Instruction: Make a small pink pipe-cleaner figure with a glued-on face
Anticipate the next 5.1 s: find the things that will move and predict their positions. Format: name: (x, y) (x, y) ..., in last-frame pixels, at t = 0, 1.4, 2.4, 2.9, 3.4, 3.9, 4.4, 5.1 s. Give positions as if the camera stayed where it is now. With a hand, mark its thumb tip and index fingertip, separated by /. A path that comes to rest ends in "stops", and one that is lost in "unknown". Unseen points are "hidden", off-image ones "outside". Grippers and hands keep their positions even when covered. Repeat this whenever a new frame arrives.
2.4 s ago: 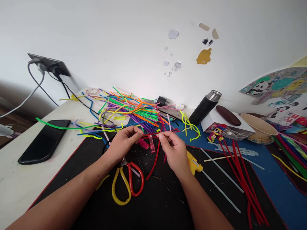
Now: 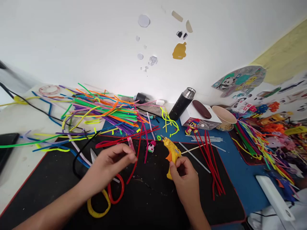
yellow hot glue gun: (173, 154) (170, 156) (164, 162) (162, 158) (160, 161) stops
left hand: (135, 153)/(133, 159) (157, 180)/(155, 186) (135, 150)/(134, 156) (131, 147)/(131, 153) stops
right hand: (170, 161)/(176, 169) (164, 162)/(162, 161) (163, 164)/(153, 169) (161, 161)/(152, 168) (157, 164)/(146, 171) (152, 160)/(153, 183) (150, 159)/(153, 186) (149, 160)/(153, 188)

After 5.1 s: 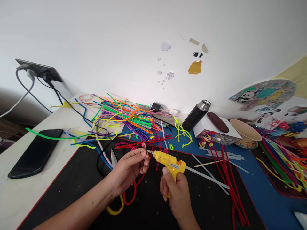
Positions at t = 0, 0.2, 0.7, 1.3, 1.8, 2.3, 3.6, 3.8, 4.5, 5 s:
yellow hot glue gun: (172, 165) (172, 166) (185, 165) (198, 167) (191, 166) stops
pink pipe-cleaner figure with white face: (166, 154) (166, 154) (166, 154) (166, 154) (166, 154) (166, 154) (168, 160) (165, 161) (157, 162) (157, 162)
tiny black face piece: (147, 151) (147, 151) (147, 156) (152, 159) (150, 157) (109, 120) hidden hidden hidden hidden
left hand: (148, 152)/(146, 157) (147, 152)/(146, 157) (148, 156)/(145, 163) (154, 159)/(149, 164) (152, 155)/(146, 163) (115, 122)/(110, 128) (150, 156)/(147, 160) (150, 160)/(148, 164) (150, 163)/(147, 166) (148, 162)/(146, 165)
right hand: (163, 165)/(165, 195) (163, 166)/(166, 195) (181, 165)/(171, 170) (196, 164)/(187, 163) (190, 174)/(190, 183) (165, 162)/(170, 149) (168, 167)/(168, 154) (164, 167)/(165, 154) (155, 168)/(156, 155) (155, 168)/(156, 155)

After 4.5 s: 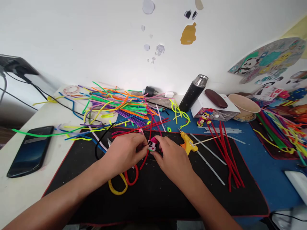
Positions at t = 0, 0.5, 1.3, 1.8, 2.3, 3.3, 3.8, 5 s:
pink pipe-cleaner figure with white face: (153, 144) (152, 145) (152, 146) (151, 146) (151, 146) (148, 147) (147, 147) (153, 145)
left hand: (147, 146)/(144, 149) (145, 146)/(144, 149) (146, 147)/(144, 150) (145, 147)/(143, 150) (146, 145)/(143, 149) (147, 145)/(149, 143) (147, 145)/(148, 142) (141, 138)/(142, 136)
right hand: (154, 151)/(153, 138) (153, 151)/(153, 138) (153, 152)/(153, 139) (153, 152)/(153, 140) (151, 152)/(153, 142) (149, 153)/(149, 141) (148, 154)/(148, 142) (154, 152)/(154, 139)

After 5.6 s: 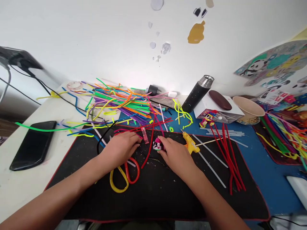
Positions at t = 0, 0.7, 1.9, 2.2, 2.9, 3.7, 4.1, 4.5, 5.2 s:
left hand: (137, 143)/(141, 143) (138, 145)/(140, 147) (158, 158)/(156, 151) (160, 160)/(159, 155) (155, 162)/(153, 167) (141, 147)/(136, 149) (147, 147)/(148, 147) (157, 160)/(151, 168) (158, 160)/(149, 167)
right hand: (160, 151)/(158, 138) (161, 151)/(160, 137) (162, 156)/(158, 155) (161, 158)/(158, 162) (159, 164)/(156, 167) (156, 167)/(153, 172) (155, 169)/(152, 172) (159, 163)/(156, 165) (157, 164)/(152, 165)

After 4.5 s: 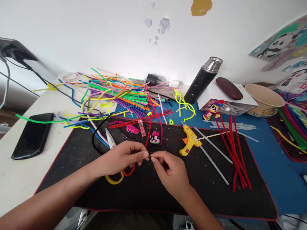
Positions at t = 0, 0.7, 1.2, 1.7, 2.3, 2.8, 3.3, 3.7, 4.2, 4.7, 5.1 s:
left hand: (151, 154)/(146, 162) (152, 155)/(143, 161) (153, 156)/(145, 159) (153, 157)/(148, 160) (147, 146)/(142, 153) (141, 139)/(138, 144) (141, 140)/(139, 145) (142, 141)/(139, 145) (142, 140)/(140, 146) (142, 137)/(144, 138) (148, 132)/(161, 137)
right hand: (154, 158)/(150, 159) (152, 158)/(147, 159) (158, 157)/(153, 158) (154, 160)/(151, 164) (162, 154)/(160, 159) (165, 144)/(163, 147) (163, 142)/(161, 144) (162, 142)/(160, 144) (163, 141)/(160, 144) (165, 141)/(163, 143) (171, 136)/(170, 138)

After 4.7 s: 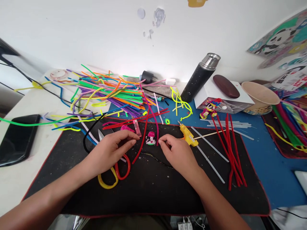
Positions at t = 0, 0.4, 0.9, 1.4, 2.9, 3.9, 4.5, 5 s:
pink pipe-cleaner figure with white face: (151, 139) (151, 140) (151, 140) (151, 141) (90, 111) (128, 107) (130, 105) (131, 108)
scissors with red and yellow handles: (112, 165) (112, 165) (112, 165) (112, 165) (119, 161) (145, 157) (152, 155) (156, 152)
left hand: (137, 140)/(140, 140) (143, 133)/(157, 138) (146, 137)/(153, 139) (148, 138)/(154, 140) (84, 118)/(91, 111) (124, 109)/(124, 104) (126, 110)/(128, 102) (127, 111)/(129, 104)
right hand: (162, 142)/(159, 144) (168, 137)/(167, 138) (166, 139)/(163, 140) (178, 157)/(174, 158) (111, 172)/(124, 168) (152, 194)/(143, 171) (136, 177)/(148, 166) (141, 164)/(152, 160)

